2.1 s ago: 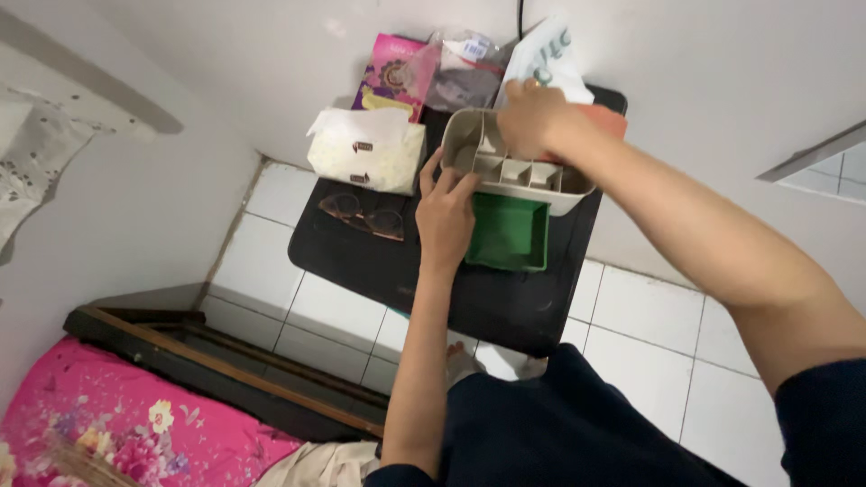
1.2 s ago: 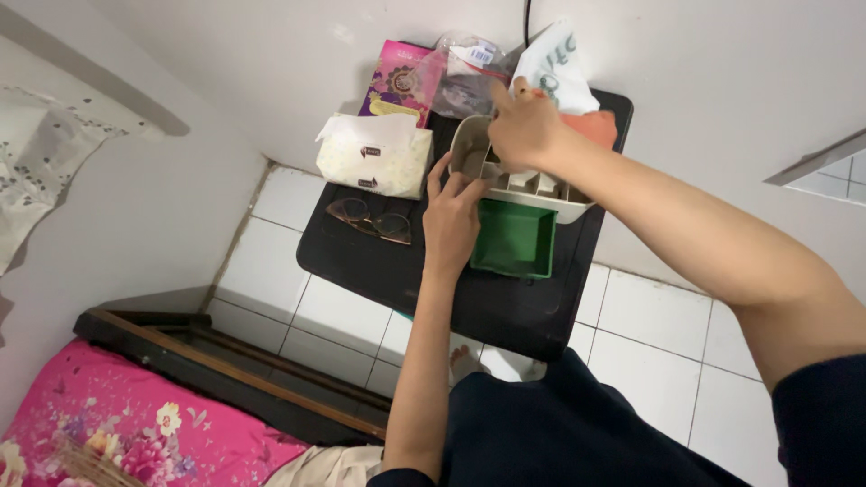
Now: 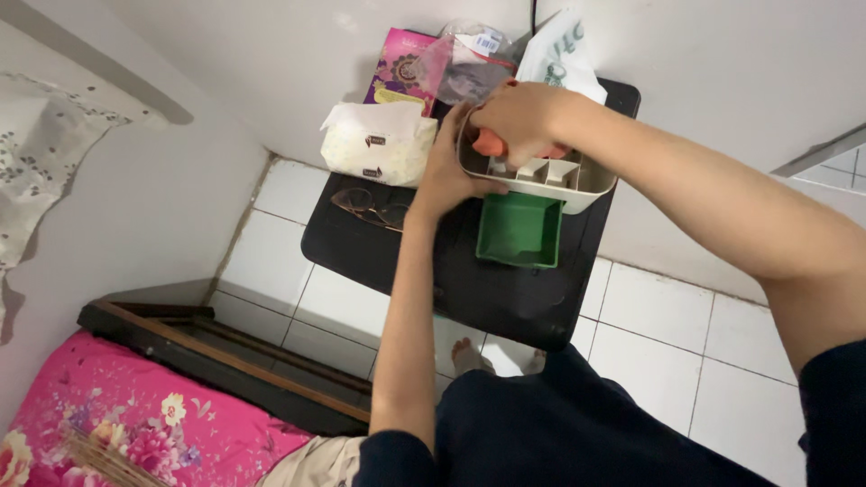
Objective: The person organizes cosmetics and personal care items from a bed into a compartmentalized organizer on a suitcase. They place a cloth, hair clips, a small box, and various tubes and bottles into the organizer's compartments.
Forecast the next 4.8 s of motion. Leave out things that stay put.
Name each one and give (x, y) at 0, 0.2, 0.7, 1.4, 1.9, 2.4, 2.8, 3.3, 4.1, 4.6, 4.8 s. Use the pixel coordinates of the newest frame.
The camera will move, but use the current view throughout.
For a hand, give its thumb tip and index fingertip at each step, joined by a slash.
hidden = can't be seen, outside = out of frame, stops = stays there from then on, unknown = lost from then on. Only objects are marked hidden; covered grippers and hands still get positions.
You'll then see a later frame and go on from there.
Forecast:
orange cloth: (492, 142) (527, 144) (480, 162) (517, 125) (508, 184) (540, 167) (535, 186) (572, 196) (569, 197) (647, 146) (677, 144)
left hand: (506, 193)/(467, 100) (504, 191)/(476, 98) (499, 195)/(479, 105) (503, 194)/(478, 104) (492, 193)/(480, 109) (503, 195)/(481, 109) (503, 197)/(481, 110) (503, 198)/(484, 112) (507, 201)/(490, 113) (508, 200)/(489, 109) (521, 243)/(499, 109)
right hand: (517, 161)/(482, 138) (507, 156)/(490, 142) (514, 162)/(505, 151) (508, 127)/(481, 138) (539, 199)/(513, 159) (516, 172)/(490, 137) (559, 207)/(531, 156) (546, 196)/(527, 160) (598, 212)/(566, 178) (650, 140)/(616, 108) (687, 141)/(658, 112)

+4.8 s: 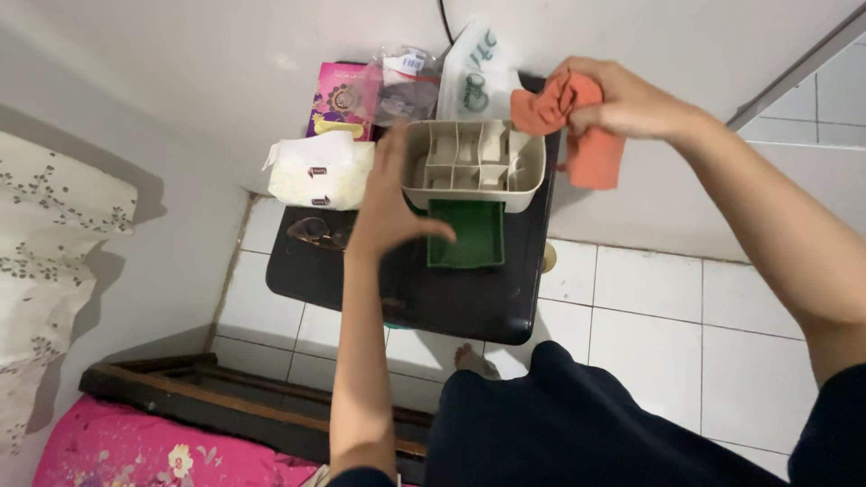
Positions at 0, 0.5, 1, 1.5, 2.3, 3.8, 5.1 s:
orange cloth: (574, 124) (567, 131) (542, 149) (529, 157) (569, 206) (571, 168) (604, 100)
left hand: (453, 241)/(402, 120) (452, 273)/(461, 177) (446, 270)/(459, 183) (483, 257)/(493, 180) (496, 194)/(493, 183) stops
right hand: (581, 120)/(551, 98) (569, 134)/(552, 96) (561, 168)/(525, 138) (554, 167)/(533, 155) (530, 199)/(541, 191) (536, 182)/(537, 183) (578, 97)/(574, 83)

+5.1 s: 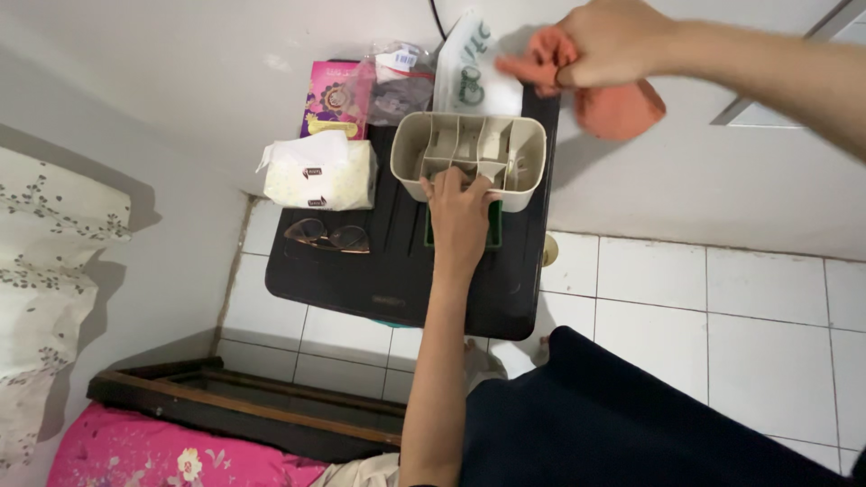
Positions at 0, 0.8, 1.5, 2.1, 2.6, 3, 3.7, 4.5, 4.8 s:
orange cloth: (598, 92) (562, 232) (426, 123) (431, 192) (556, 177) (551, 241) (673, 295) outside outside
left hand: (498, 192)/(487, 184) (502, 194)/(492, 191) (500, 196)/(489, 172) (503, 197)/(497, 177) (500, 196)/(493, 189) (504, 198)/(497, 193) (719, 348)/(589, 259) (553, 455)/(532, 435) outside
right hand: (573, 90)/(567, 76) (566, 223)/(557, 214) (421, 177)/(419, 177) (417, 180)/(397, 199) (558, 163)/(551, 111) (558, 224)/(546, 199) (628, 256)/(598, 223) outside/(499, 449) outside/(477, 467)

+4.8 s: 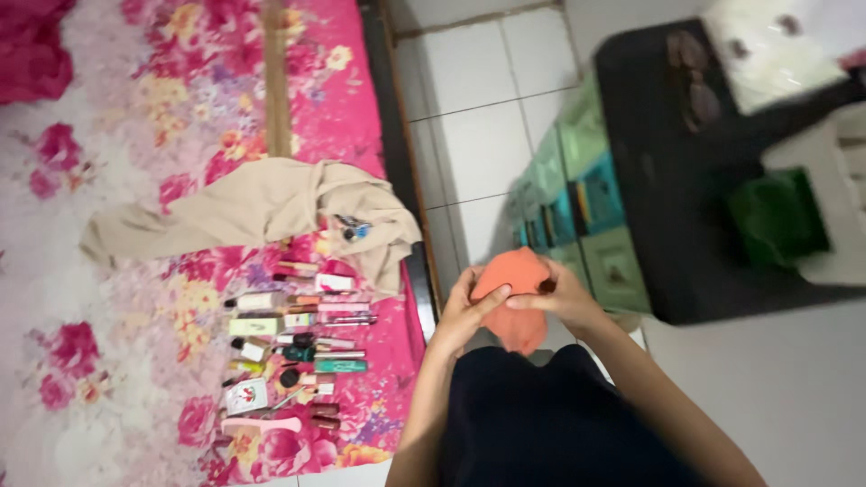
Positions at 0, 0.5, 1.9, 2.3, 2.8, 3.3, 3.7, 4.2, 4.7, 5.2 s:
orange cloth: (514, 295) (448, 247) (374, 135) stops
small blue hair clip: (361, 231) (361, 231) (361, 231) (339, 240) (338, 268) (343, 271) (344, 272) (363, 267) (415, 255) (545, 208)
jeweled butterfly hair clip: (348, 225) (348, 225) (348, 225) (348, 225) (348, 225) (334, 230) (342, 230) (369, 234) (422, 219) (581, 180)
left hand: (506, 287)/(500, 271) (406, 264)/(404, 265) (317, 275)/(328, 267) (314, 274)/(328, 263) (335, 272)/(336, 265) (333, 271)/(335, 265) (332, 271)/(335, 264) (352, 267)/(352, 259) (403, 245)/(404, 234) (569, 200)/(565, 181)
right hand: (514, 302)/(514, 262) (440, 233)/(442, 225) (343, 245)/(328, 240) (343, 241)/(339, 235) (340, 264)/(333, 254) (326, 242)/(342, 229) (333, 240)/(344, 229) (367, 242)/(368, 240) (418, 233)/(416, 228) (580, 202)/(582, 186)

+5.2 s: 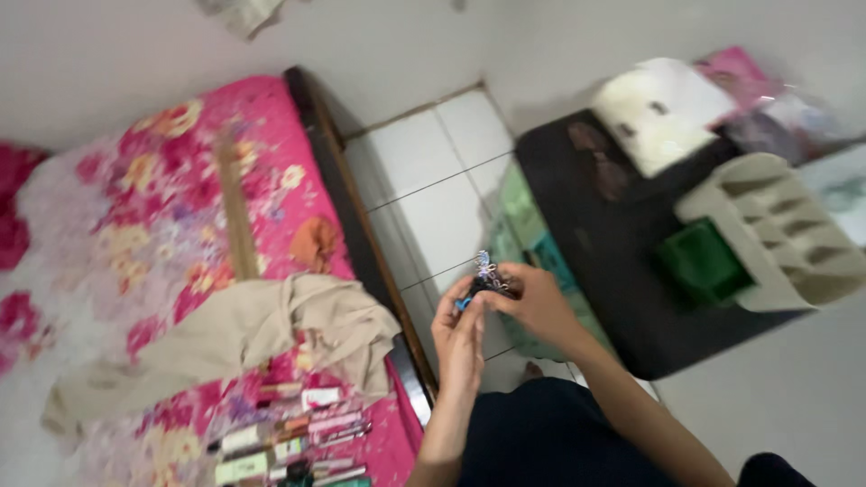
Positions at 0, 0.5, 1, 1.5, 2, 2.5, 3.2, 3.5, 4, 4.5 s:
small blue hair clip: (463, 303) (630, 244) (652, 237) (657, 259) stops
jeweled butterfly hair clip: (487, 272) (707, 233) (735, 238) (723, 236) (663, 207) (650, 218) (624, 240) stops
left hand: (477, 297)/(470, 278) (693, 238)/(697, 226) (701, 238)/(710, 216) (715, 192)/(716, 181) (688, 191)/(702, 166) (670, 201)/(690, 192) (563, 215)/(562, 203) (398, 311)/(406, 296) (295, 451)/(301, 438) (284, 420)/(285, 416)
right hand: (487, 299)/(487, 281) (716, 249)/(715, 236) (765, 243)/(766, 234) (766, 238)/(778, 229) (712, 203)/(720, 199) (702, 209)/(700, 197) (638, 223)/(639, 211) (468, 296)/(455, 291) (336, 394)/(328, 394) (278, 398)/(266, 393)

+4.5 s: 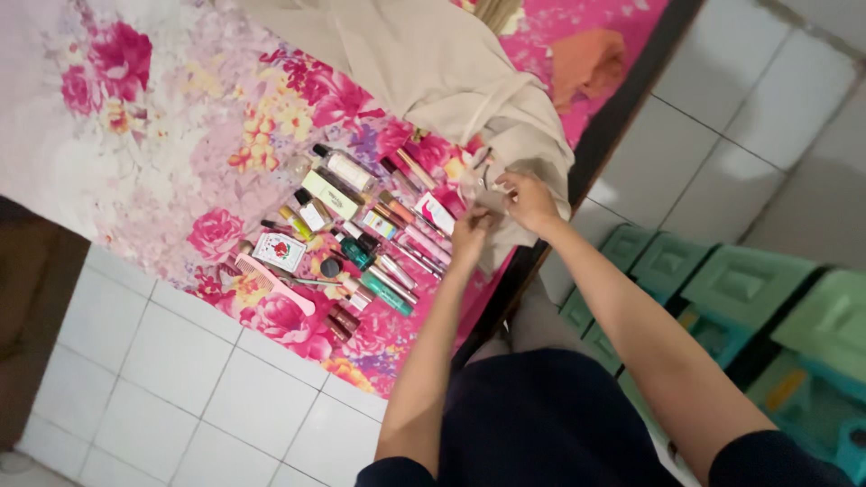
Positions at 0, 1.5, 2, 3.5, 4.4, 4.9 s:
small dark hair clip: (484, 181) (460, 187) (469, 188) outside outside outside
small brown hair clip: (480, 160) (493, 168) (511, 171) outside outside outside
left hand: (489, 217)/(490, 211) (466, 189)/(460, 181) (474, 194)/(468, 189) outside outside outside
right hand: (506, 198)/(498, 182) (489, 184)/(490, 171) (506, 174)/(506, 168) outside outside outside

